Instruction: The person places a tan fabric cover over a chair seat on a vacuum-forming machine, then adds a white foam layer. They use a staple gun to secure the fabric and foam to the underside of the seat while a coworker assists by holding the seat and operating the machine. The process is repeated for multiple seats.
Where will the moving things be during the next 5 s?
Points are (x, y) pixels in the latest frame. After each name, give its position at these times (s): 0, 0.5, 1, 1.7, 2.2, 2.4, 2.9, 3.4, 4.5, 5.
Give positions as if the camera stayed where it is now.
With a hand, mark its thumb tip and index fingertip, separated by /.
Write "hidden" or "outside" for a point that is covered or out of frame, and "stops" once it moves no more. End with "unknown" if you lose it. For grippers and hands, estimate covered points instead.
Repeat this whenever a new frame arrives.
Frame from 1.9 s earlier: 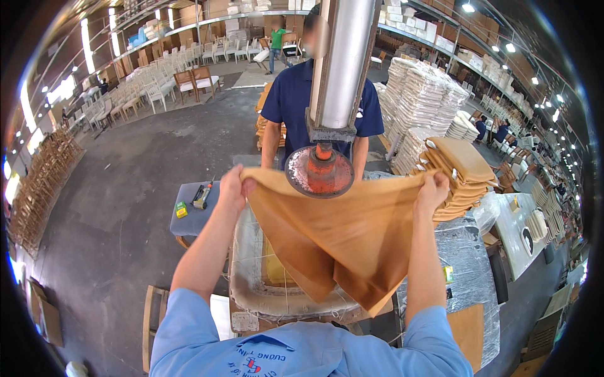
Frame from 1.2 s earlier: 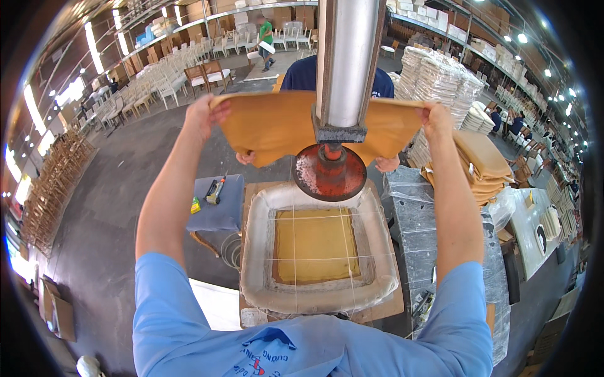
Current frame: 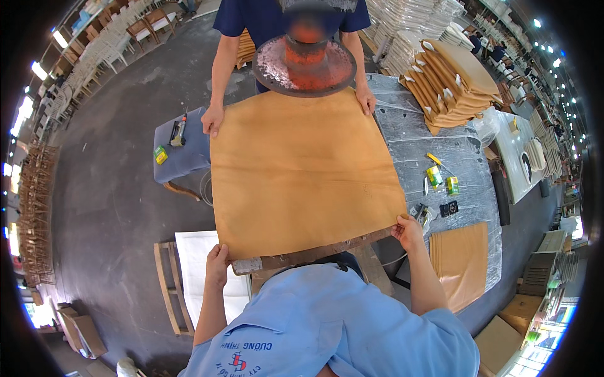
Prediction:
tan fabric cover: (304, 175) (304, 174) (300, 168) (290, 176) (286, 175) (287, 174) (280, 172) stops
plywood seat board with white foam: (200, 287) (200, 287) (200, 287) (200, 287) (200, 287) (200, 287) (200, 287) (200, 287) (219, 323) (214, 333)
left hand: (225, 242)/(231, 244) (232, 240)/(222, 236) (326, 239)/(326, 217) (329, 232)/(323, 212) (270, 299)/(265, 295) (255, 315)/(252, 314) (230, 320)/(227, 328) (227, 294)/(218, 307) (239, 304)/(224, 312) (234, 337)/(223, 342)
right hand: (397, 214)/(396, 212) (395, 211)/(393, 210) (398, 210)/(398, 208) (338, 227)/(338, 215) (333, 222)/(335, 213) (343, 219)/(341, 211) (361, 217)/(365, 209) (329, 218)/(330, 208) (320, 209)/(321, 200) unknown

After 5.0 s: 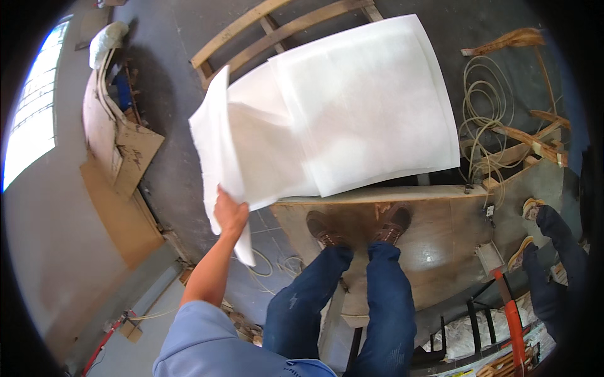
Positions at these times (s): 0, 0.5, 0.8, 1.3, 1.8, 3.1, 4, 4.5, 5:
plywood seat board with white foam: (225, 156) (165, 173) (217, 158) (222, 149) outside hidden hidden hidden hidden
left hand: (242, 203)/(218, 183) (135, 225)/(131, 206) (192, 213)/(179, 199) (202, 234)/(189, 228) outside (270, 326)/(307, 306) unknown

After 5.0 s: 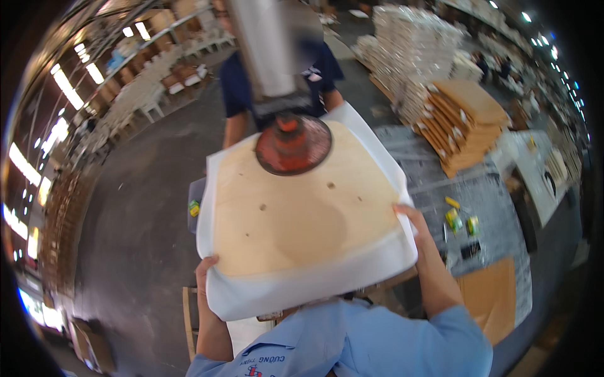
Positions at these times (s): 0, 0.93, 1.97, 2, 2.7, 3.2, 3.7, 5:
plywood seat board with white foam: (302, 205) (305, 225) stops
left hand: (215, 258)/(230, 245) (238, 266)/(247, 261) (264, 274)/(259, 267) (266, 275)/(259, 266) (237, 267)/(245, 273) (242, 268)/(246, 271) (238, 271)/(240, 272) (237, 261)/(248, 276)
right hand: (394, 206)/(382, 205) (370, 233)/(371, 225) (384, 241)/(392, 220) (386, 241)/(393, 220) (385, 238)/(389, 222) (377, 243)/(391, 226) (395, 229)/(402, 224) (388, 222)/(392, 230)

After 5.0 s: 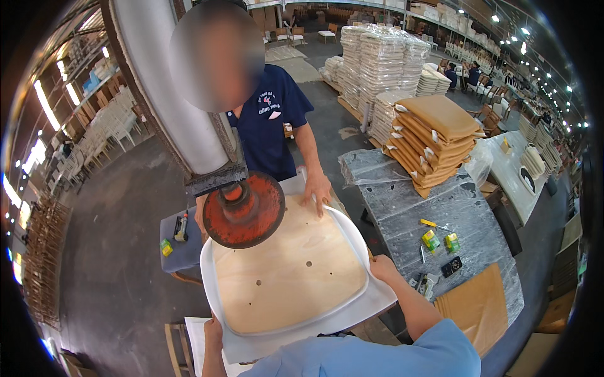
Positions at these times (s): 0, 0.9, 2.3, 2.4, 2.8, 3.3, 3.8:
tan fabric cover: hidden hidden (266, 342) (265, 342) (279, 336) stops
left hand: (213, 305)/(226, 318) (227, 311)/(232, 321) (229, 310)/(235, 320) (213, 308)/(218, 320) (250, 275)/(244, 275) (264, 306)/(258, 285) (244, 295)/(245, 293)
right hand: (365, 257)/(369, 263) (377, 258)/(377, 257) (365, 262)/(373, 264) (361, 265)/(372, 267) (312, 258)/(314, 252) (309, 292)/(309, 273) (334, 256)/(332, 250)

